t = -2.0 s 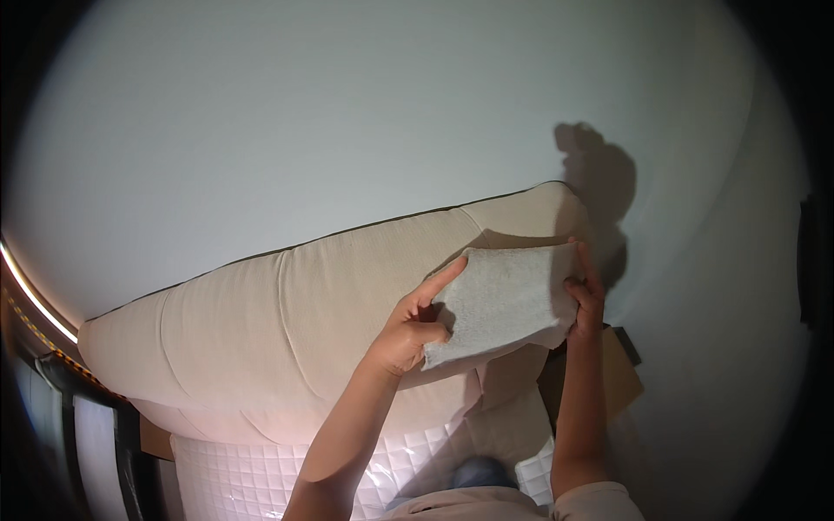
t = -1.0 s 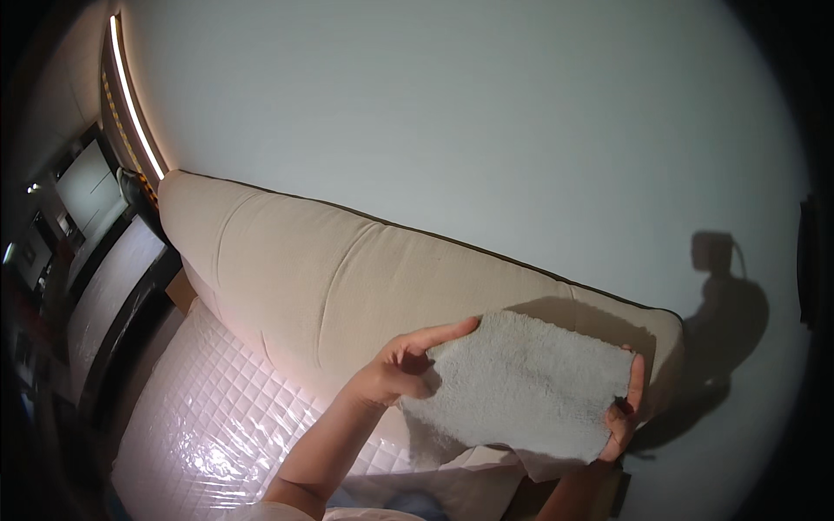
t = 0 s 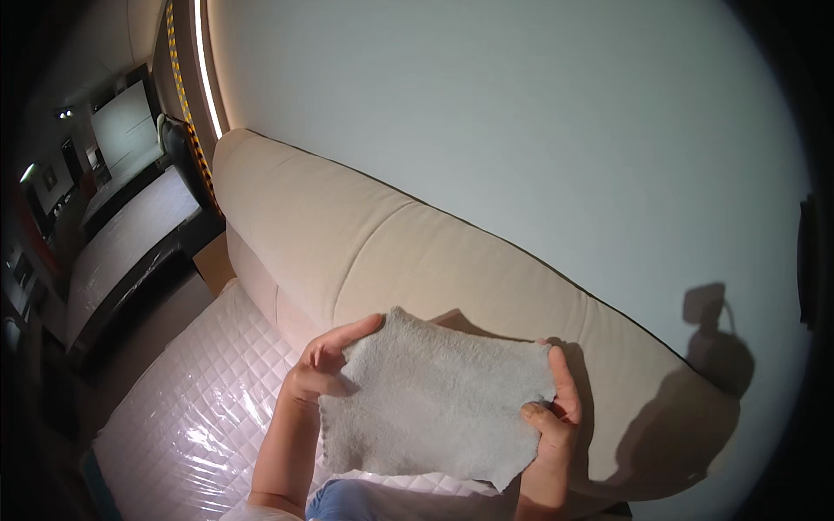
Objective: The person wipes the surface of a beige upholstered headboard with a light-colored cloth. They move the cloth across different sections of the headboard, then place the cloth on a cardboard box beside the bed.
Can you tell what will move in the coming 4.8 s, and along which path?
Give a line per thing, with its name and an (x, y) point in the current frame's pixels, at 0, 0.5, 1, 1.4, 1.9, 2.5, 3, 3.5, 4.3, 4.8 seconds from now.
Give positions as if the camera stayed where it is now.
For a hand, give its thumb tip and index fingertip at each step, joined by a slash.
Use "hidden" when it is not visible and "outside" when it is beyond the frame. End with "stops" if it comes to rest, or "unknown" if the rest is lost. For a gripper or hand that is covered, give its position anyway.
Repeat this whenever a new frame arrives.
light gray cloth: (437, 402) (400, 275) (397, 272) (394, 268) (395, 274) (399, 275) (344, 212) (322, 205) (304, 218) (294, 253)
left hand: (330, 394)/(371, 322) (300, 280)/(365, 227) (299, 285)/(337, 226) (306, 272)/(332, 214) (330, 288)/(321, 216) (339, 282)/(330, 198) (299, 211)/(322, 149) (275, 196)/(313, 144) (255, 214)/(298, 159) (253, 242)/(286, 189)
right hand: (534, 410)/(553, 345) (488, 306)/(526, 256) (450, 337)/(501, 257) (439, 336)/(483, 257) (435, 330)/(466, 260) (468, 321)/(503, 253) (409, 241)/(455, 196) (383, 230)/(431, 187) (362, 251)/(412, 205) (355, 303)/(393, 246)

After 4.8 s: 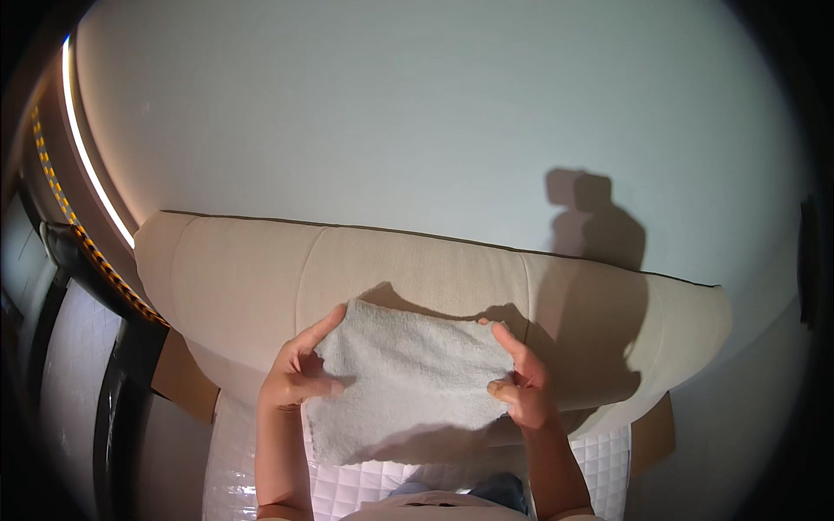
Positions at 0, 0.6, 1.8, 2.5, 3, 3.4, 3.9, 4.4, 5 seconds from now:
light gray cloth: (407, 383) (371, 363) (377, 385) (486, 375) (437, 364) (391, 389) (332, 371) (313, 325) (341, 306)
left hand: (339, 393)/(336, 312) (313, 368)/(296, 298) (310, 406)/(300, 342) (410, 410)/(414, 338) (357, 371)/(351, 298) (311, 406)/(304, 339) (264, 389)/(252, 322) (253, 351)/(239, 274) (276, 330)/(244, 260)
right hand: (496, 391)/(496, 329) (462, 368)/(462, 309) (477, 400)/(459, 358) (553, 398)/(562, 354) (512, 372)/(510, 325) (482, 388)/(454, 350) (430, 368)/(401, 328) (432, 324)/(407, 277) (403, 313)/(420, 269)

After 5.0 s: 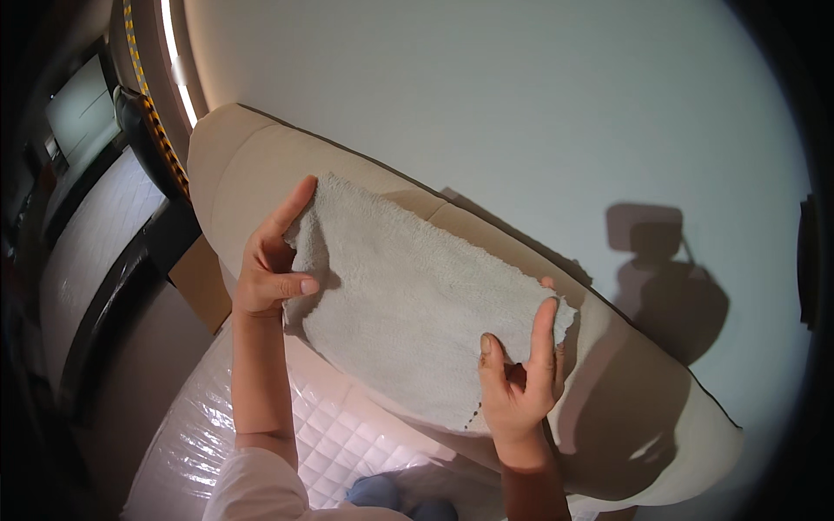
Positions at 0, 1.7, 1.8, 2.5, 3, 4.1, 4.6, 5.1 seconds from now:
light gray cloth: (417, 300) (337, 194) (334, 194) (323, 217) (275, 266) (205, 151) (196, 165) (216, 235)
left hand: (316, 293)/(308, 185) (267, 186)/(315, 121) (265, 188)/(311, 122) (244, 234)/(275, 169) (214, 274)/(248, 204) (178, 152)/(195, 106) (162, 173)/(184, 127) (183, 243)/(198, 189)
right hand: (491, 339)/(542, 298) (422, 246)/(482, 183) (417, 248)/(476, 184) (398, 248)/(420, 186) (346, 317)/(353, 242) (244, 163)/(257, 114) (224, 185)/(233, 144) (254, 294)/(240, 243)

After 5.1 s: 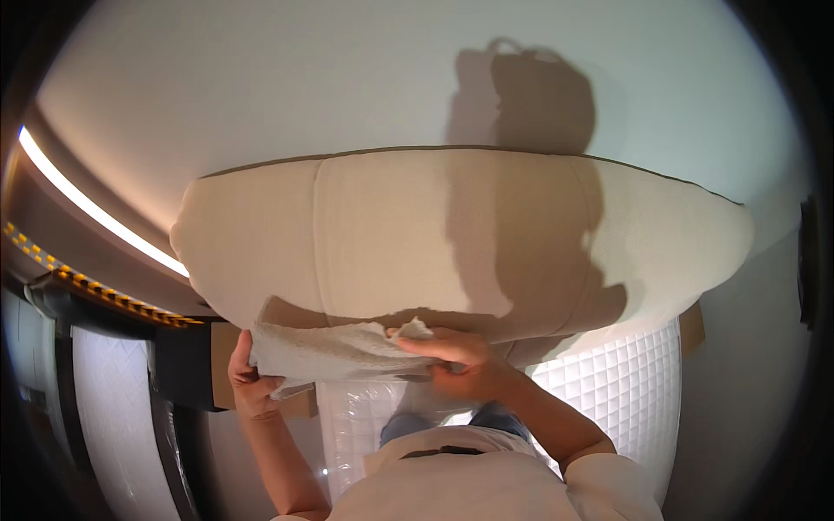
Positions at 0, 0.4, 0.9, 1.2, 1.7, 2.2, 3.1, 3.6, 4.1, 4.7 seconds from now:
light gray cloth: (339, 353) (456, 355) (381, 350) (348, 397) (329, 386) (275, 304) (277, 250) (283, 255) (291, 260) (323, 257)
left hand: (284, 388)/(251, 327) (386, 391)/(390, 341) (307, 400)/(282, 343) (306, 417)/(284, 376) (296, 403)/(281, 359) (229, 360)/(207, 270) (227, 298)/(182, 229) (215, 277)/(206, 212) (224, 271)/(204, 212) (265, 282)/(264, 212)
right hand: (439, 365)/(403, 341) (537, 372)/(529, 336) (485, 353)/(453, 321) (436, 385)/(394, 373) (406, 379)/(371, 360) (423, 317)/(376, 240) (396, 297)/(354, 233) (375, 268)/(331, 202) (363, 269)/(315, 215) (424, 273)/(422, 207)

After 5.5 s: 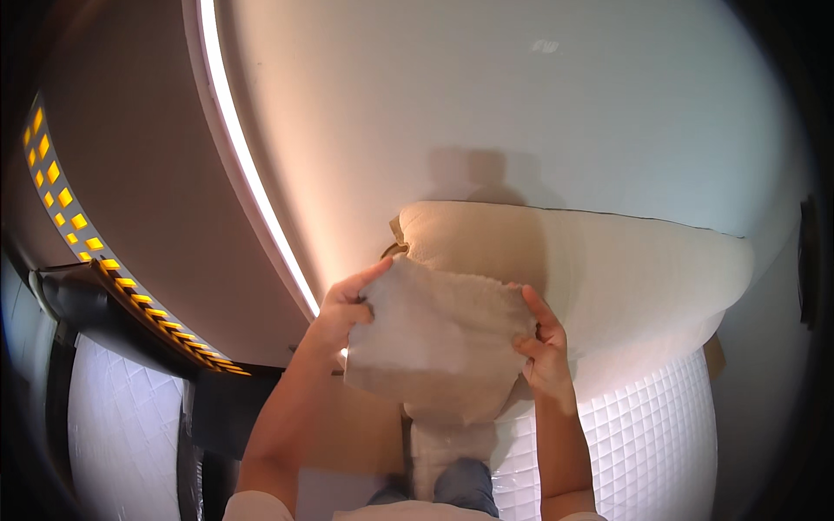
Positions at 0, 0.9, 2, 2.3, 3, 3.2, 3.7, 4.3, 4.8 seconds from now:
light gray cloth: (437, 339) (441, 311) (437, 374) (482, 344) (478, 362) (454, 382) (501, 353) (505, 337) (439, 306)
left hand: (366, 325)/(387, 262) (367, 309)/(385, 252) (375, 377)/(386, 329) (407, 365)/(429, 318) (406, 378)/(431, 339) (387, 387)/(407, 346) (426, 376)/(458, 334) (436, 357)/(467, 312) (366, 327)/(372, 270)
right hand: (522, 343)/(528, 286) (515, 344)/(521, 291) (508, 378)/(508, 357) (553, 354)/(558, 333) (534, 381)/(529, 368) (510, 396)/(511, 375) (554, 360)/(571, 337) (564, 345)/(578, 324) (505, 309)/(508, 285)

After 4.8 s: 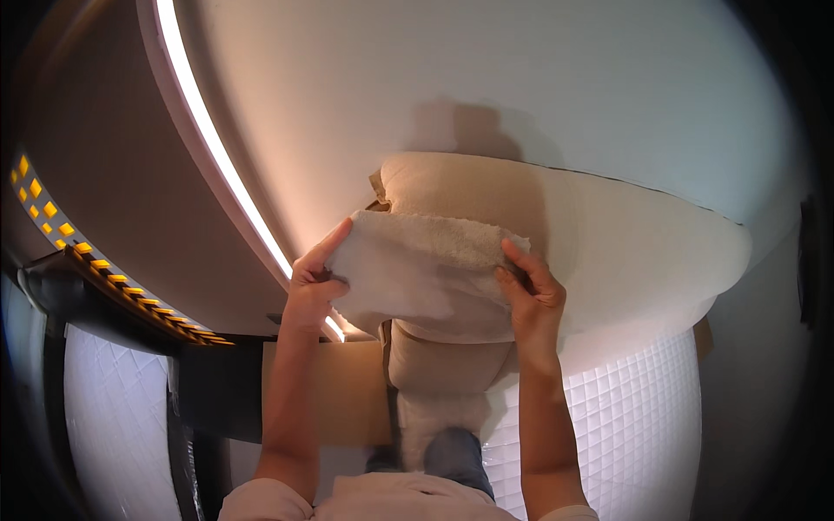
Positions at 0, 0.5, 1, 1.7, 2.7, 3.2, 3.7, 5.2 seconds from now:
light gray cloth: (425, 274) (420, 269) (451, 326) (482, 285) (432, 296) (421, 309) (427, 259) (491, 303)
left hand: (344, 296)/(350, 232) (337, 286)/(344, 219) (368, 324)/(395, 263) (386, 290)/(415, 225) (353, 301)/(392, 247) (343, 315)/(377, 266) (339, 258)/(374, 196) (407, 296)/(469, 258)
right hand: (500, 279)/(505, 252) (498, 266)/(504, 239) (528, 329)/(539, 305) (557, 309)/(572, 282) (513, 325)/(533, 294) (492, 340)/(507, 312) (505, 285)/(537, 236) (547, 335)/(576, 302)

